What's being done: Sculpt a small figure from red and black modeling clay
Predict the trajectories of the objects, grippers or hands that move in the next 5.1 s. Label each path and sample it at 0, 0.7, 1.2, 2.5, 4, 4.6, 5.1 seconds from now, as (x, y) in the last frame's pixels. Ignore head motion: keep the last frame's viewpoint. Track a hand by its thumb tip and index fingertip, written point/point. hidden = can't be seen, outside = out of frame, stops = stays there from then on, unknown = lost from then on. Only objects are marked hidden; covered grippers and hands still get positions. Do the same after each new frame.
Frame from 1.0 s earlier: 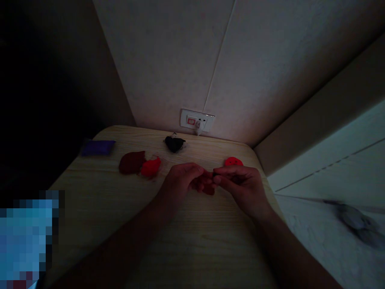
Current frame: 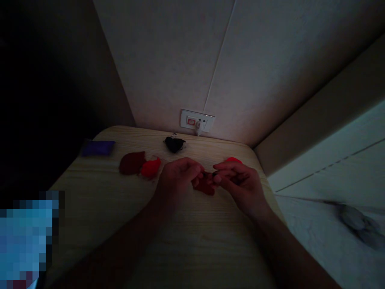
small black clay strip: (214, 173) (218, 167) (220, 165) (220, 165) (208, 171) stops
left hand: (202, 166)/(203, 172) (209, 181)/(219, 168) (211, 184)/(222, 168) (205, 183)/(204, 166) (210, 175)/(211, 171) stops
right hand: (213, 179)/(214, 169) (215, 173)/(219, 169) (220, 170)/(220, 167) (224, 167)/(222, 163) (213, 174)/(210, 171) (210, 176)/(209, 171) (213, 175)/(211, 172)

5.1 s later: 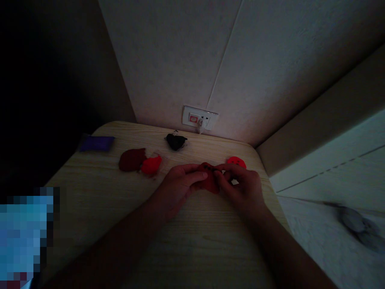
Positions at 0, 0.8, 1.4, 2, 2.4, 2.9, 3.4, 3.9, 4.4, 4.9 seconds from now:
left hand: (212, 174)/(213, 171) (213, 176)/(214, 171) (212, 175)/(214, 171) (211, 176)/(213, 171) (208, 173)/(207, 165) (200, 169)/(201, 164) (193, 164)/(193, 160) (192, 166)/(195, 163) (189, 163)/(192, 162) (189, 164)/(192, 162)
right hand: (216, 173)/(213, 171) (215, 176)/(213, 173) (215, 175)/(212, 171) (214, 175)/(212, 173) (219, 164)/(215, 161) (215, 169)/(214, 168) (215, 171)/(214, 172) (222, 165)/(220, 164) (187, 141)/(186, 137) (187, 141)/(186, 140)

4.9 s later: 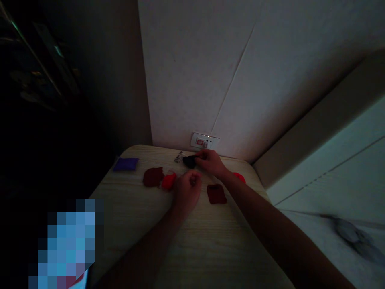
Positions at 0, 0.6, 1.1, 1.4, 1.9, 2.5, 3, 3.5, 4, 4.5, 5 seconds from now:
large black clay lump: (190, 161) (199, 168) (203, 179) (203, 181) (204, 183) (203, 184) (202, 184) (205, 185) (203, 185) (198, 180) (186, 163)
tiny black clay piece: hidden hidden hidden hidden hidden hidden hidden hidden hidden (238, 166) (227, 168)
left hand: (198, 180)/(202, 178) (196, 166)/(188, 170) (211, 179)/(204, 176) (212, 182)/(207, 176) (212, 181)/(207, 179) (214, 182)/(208, 180) (213, 183)/(211, 180) (214, 185)/(212, 182) (213, 183)/(211, 182) (207, 177)/(204, 174) (189, 163)/(191, 157)
right hand: (195, 160)/(194, 159) (207, 170)/(207, 168) (213, 182)/(210, 177) (213, 185)/(210, 182) (215, 185)/(208, 182) (214, 186)/(211, 183) (213, 186)/(212, 185) (215, 185)/(217, 188) (213, 187)/(211, 185) (240, 165)/(237, 166) (227, 170)/(225, 165)

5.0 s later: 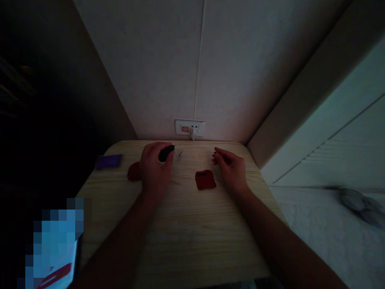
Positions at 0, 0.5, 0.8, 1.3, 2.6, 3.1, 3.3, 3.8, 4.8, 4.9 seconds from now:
large black clay lump: (166, 153) (174, 155) (176, 155) (172, 155) (172, 155) (174, 155) (173, 153) (170, 152) (171, 152) (173, 153)
tiny black clay piece: (215, 152) (208, 159) (210, 158) (203, 163) (192, 161) hidden hidden hidden (201, 147) (203, 152)
left hand: (171, 152)/(172, 145) (177, 162)/(181, 155) (180, 161)/(184, 153) (194, 170)/(199, 168) (165, 150)/(161, 147) (176, 156)/(179, 156) (173, 157)/(178, 155) (169, 155)/(173, 154) (172, 155)/(176, 155) (173, 155)/(176, 154)
right hand: (214, 153)/(213, 149) (209, 155)/(210, 159) (209, 155)/(211, 167) (201, 168)/(202, 161) (191, 163)/(191, 161) (181, 160)/(180, 163) (181, 156)/(178, 158) (178, 152)/(175, 151) (201, 146)/(202, 151) (202, 151)/(204, 157)

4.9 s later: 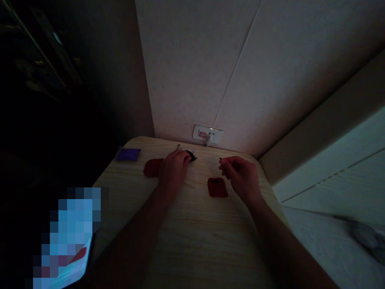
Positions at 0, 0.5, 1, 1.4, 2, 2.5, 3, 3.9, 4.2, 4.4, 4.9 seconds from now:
tiny black clay piece: (220, 160) (216, 169) (215, 169) (215, 172) stops
left hand: (188, 158)/(191, 157) (217, 170)/(216, 170) (217, 171)/(213, 168) (217, 172)/(213, 169) (210, 170)/(213, 164) (215, 173)/(215, 171) (218, 173)/(216, 175) (217, 172)/(214, 172) (218, 174)/(217, 174) (216, 169)/(216, 178) (217, 171)/(215, 182)
right hand: (220, 159)/(220, 165) (215, 175)/(215, 171) (217, 177)/(209, 171) (214, 179)/(212, 174) (217, 178)/(218, 176) (216, 179)/(216, 176) (214, 182)/(215, 174) (220, 180)/(216, 175) (222, 179)/(216, 171) (217, 179)/(212, 172) (218, 178)/(214, 181)

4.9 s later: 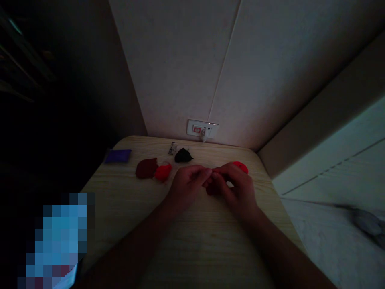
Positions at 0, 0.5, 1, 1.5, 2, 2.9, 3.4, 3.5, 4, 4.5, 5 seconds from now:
left hand: (213, 168)/(212, 180) (213, 168)/(210, 181) (212, 168)/(211, 179) (213, 171)/(211, 171) (213, 172)/(212, 171) (215, 171)/(209, 174) (214, 170)/(208, 174) (215, 171)/(208, 174) (213, 175)/(213, 168) (211, 175)/(215, 170) (212, 174)/(217, 171)
right hand: (214, 176)/(210, 179) (213, 176)/(210, 174) (213, 177)/(210, 172) (213, 177)/(212, 171) (216, 175)/(214, 170) (214, 178)/(214, 174) (214, 178)/(216, 175) (214, 179)/(215, 175) (216, 173)/(219, 171) (216, 173)/(219, 173) (215, 174)/(216, 174)

